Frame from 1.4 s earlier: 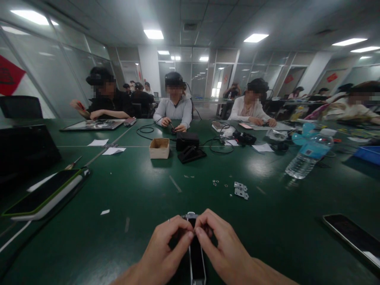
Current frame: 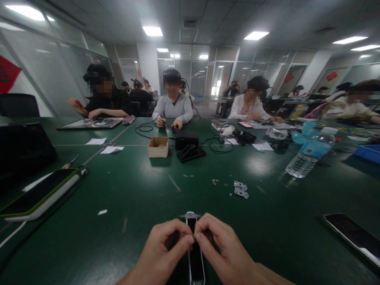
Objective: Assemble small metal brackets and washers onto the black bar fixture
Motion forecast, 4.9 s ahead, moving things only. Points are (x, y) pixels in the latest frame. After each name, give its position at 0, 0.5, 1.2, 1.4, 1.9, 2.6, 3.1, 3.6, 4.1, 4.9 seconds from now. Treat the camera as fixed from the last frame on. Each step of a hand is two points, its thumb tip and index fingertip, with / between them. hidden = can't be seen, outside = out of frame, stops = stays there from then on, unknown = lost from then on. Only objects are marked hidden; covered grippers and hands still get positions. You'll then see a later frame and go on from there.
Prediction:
left hand: (193, 236)/(190, 248) (197, 239)/(192, 249) (196, 241)/(193, 251) (195, 242)/(193, 252) (202, 245)/(197, 254) (194, 244)/(193, 256) (198, 247)/(192, 259) (201, 251)/(196, 259) (199, 249)/(196, 259) (180, 237)/(178, 244)
right hand: (196, 234)/(197, 246) (198, 237)/(198, 250) (200, 242)/(198, 253) (201, 242)/(198, 253) (199, 236)/(200, 249) (196, 238)/(198, 247) (200, 242)/(202, 257) (203, 247)/(203, 260) (203, 247)/(199, 263) (206, 245)/(200, 257)

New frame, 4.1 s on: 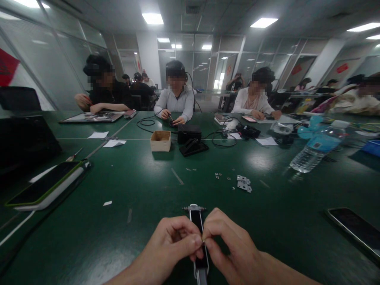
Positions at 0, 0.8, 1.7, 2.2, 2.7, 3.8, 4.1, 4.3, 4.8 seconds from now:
left hand: (204, 239)/(201, 248) (184, 227)/(182, 234) (197, 233)/(201, 224) (192, 228)/(194, 226) (180, 212)/(181, 211) (181, 210)/(182, 207) (168, 206)/(170, 212) (167, 208)/(168, 215) (166, 212)/(169, 216)
right hand: (208, 238)/(205, 252) (211, 235)/(205, 247) (202, 224)/(201, 233) (201, 223)/(203, 231) (210, 213)/(207, 212) (207, 210)/(205, 212) (210, 199)/(209, 201) (221, 183)/(220, 185) (221, 175)/(218, 175)

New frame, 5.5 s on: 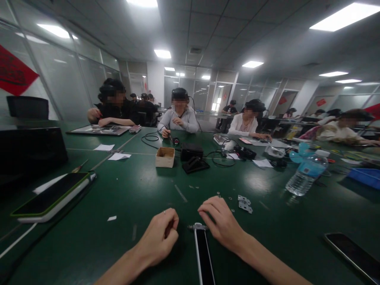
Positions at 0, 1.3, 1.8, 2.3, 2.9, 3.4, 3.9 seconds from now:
small metal ring: (199, 211) (210, 218) (209, 228) hidden hidden hidden hidden
left hand: (171, 232)/(172, 233) (183, 226)/(183, 231) (186, 226)/(187, 231) (186, 224)/(189, 228) (188, 230)/(191, 230) (187, 230)/(191, 227) (184, 230)/(189, 224)
right hand: (203, 211)/(199, 212) (213, 223)/(209, 223) (212, 228)/(210, 231) (212, 227)/(209, 230) (211, 228)/(208, 230) (210, 228)/(208, 229) (226, 207)/(224, 205)

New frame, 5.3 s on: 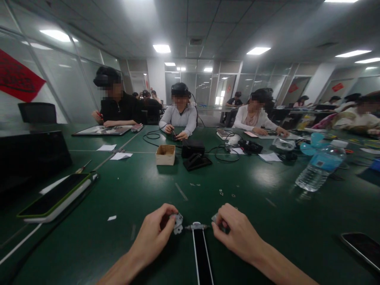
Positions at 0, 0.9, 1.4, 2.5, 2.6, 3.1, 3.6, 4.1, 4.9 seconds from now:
silver metal bracket: (178, 223) (180, 233) (182, 233) (182, 235) (183, 236) (181, 234) (182, 236) stops
silver metal bracket: (220, 222) (219, 230) (219, 233) (217, 229) (216, 230) (214, 229) (212, 233) (214, 235) (214, 230)
left hand: (176, 216)/(179, 217) (179, 223)/(184, 229) (183, 230)/(187, 228) (183, 230)/(187, 232) (183, 230)/(187, 232) (183, 230)/(185, 232) (181, 230)/(183, 233) (181, 233)/(182, 236) (182, 236)/(183, 239)
right hand: (217, 221)/(219, 229) (212, 227)/(208, 230) (211, 229)/(208, 232) (213, 233)/(208, 229) (213, 231)/(208, 228) (212, 230)/(207, 228) (210, 226)/(206, 229) (210, 228)/(207, 230) (211, 239)/(206, 228)

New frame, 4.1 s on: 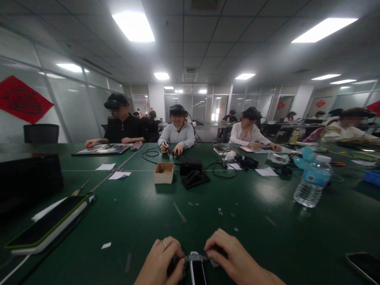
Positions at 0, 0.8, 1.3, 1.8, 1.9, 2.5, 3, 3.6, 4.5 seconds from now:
black bar fixture with silver edges: (199, 274) outside outside outside outside outside stops
silver metal bracket: (181, 267) (181, 261) (182, 267) (183, 261) (181, 260) (182, 258) (181, 258) stops
silver metal bracket: (213, 260) (212, 251) (211, 254) (210, 255) (210, 254) (211, 259) stops
left hand: (180, 259)/(180, 263) (180, 262)/(181, 266) (182, 266)/(182, 271) (182, 258)/(186, 261) (182, 256)/(186, 258) (181, 253)/(185, 257) (181, 255)/(185, 258) stops
right hand: (209, 252)/(206, 255) (211, 265)/(205, 252) (208, 266)/(201, 253) (207, 265)/(203, 253) (206, 264)/(203, 251) (235, 214)/(229, 211) (234, 215)/(234, 218) (209, 249)/(208, 252) (207, 250)/(208, 256)

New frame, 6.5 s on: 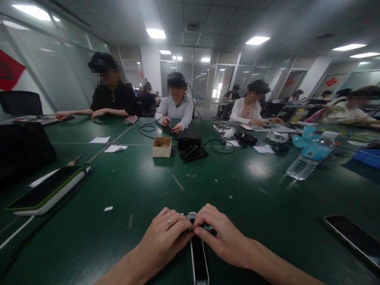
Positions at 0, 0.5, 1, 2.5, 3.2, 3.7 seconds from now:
left hand: (191, 229)/(194, 230) (188, 230)/(189, 231) (177, 219)/(175, 220) (177, 215)/(182, 219) (174, 217)/(178, 222) (179, 219)/(181, 221)
right hand: (196, 230)/(197, 234) (195, 234)/(192, 235) (208, 214)/(206, 215) (231, 198)/(229, 199) (208, 219)/(205, 217) (208, 218)/(205, 217)

